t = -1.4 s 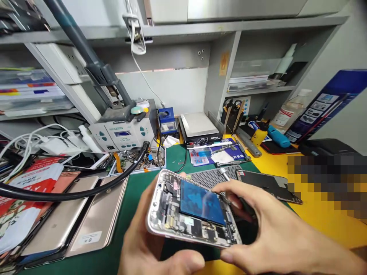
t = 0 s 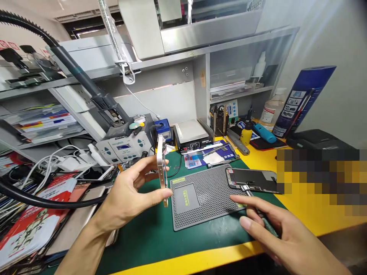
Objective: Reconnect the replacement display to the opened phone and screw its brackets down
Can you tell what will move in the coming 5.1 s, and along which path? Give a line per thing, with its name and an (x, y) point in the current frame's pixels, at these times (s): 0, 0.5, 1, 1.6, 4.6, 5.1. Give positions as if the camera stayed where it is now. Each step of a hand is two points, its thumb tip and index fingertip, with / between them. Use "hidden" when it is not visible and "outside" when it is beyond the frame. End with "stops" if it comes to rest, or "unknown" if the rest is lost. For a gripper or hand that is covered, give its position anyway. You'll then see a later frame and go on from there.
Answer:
opened phone with blue battery: (162, 168) (159, 177) (166, 202) (183, 235) hidden hidden
green-handled screwdriver: (263, 215) (261, 218) (246, 201) (214, 184) hidden hidden
left hand: (170, 190)/(165, 161) (166, 192)/(166, 166) (148, 191)/(177, 178) (157, 236)/(211, 238) unknown
right hand: (239, 214)/(230, 199) (238, 217)/(229, 204) (226, 204)/(218, 194) (191, 187)/(191, 193) (245, 147)/(242, 146) (217, 143)/(220, 139)

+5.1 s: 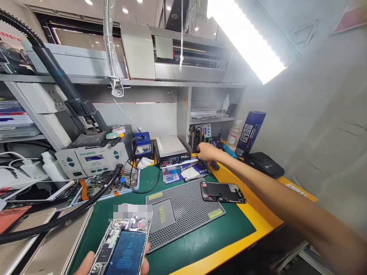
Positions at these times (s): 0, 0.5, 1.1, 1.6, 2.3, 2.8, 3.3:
opened phone with blue battery: hidden (129, 257) (152, 274) outside outside outside outside
right hand: (193, 158)/(196, 155) (186, 169)/(184, 160) (161, 240)/(159, 226) (160, 242)/(158, 232) (162, 246)/(162, 248) (168, 245)/(161, 239) (168, 246)/(161, 246)

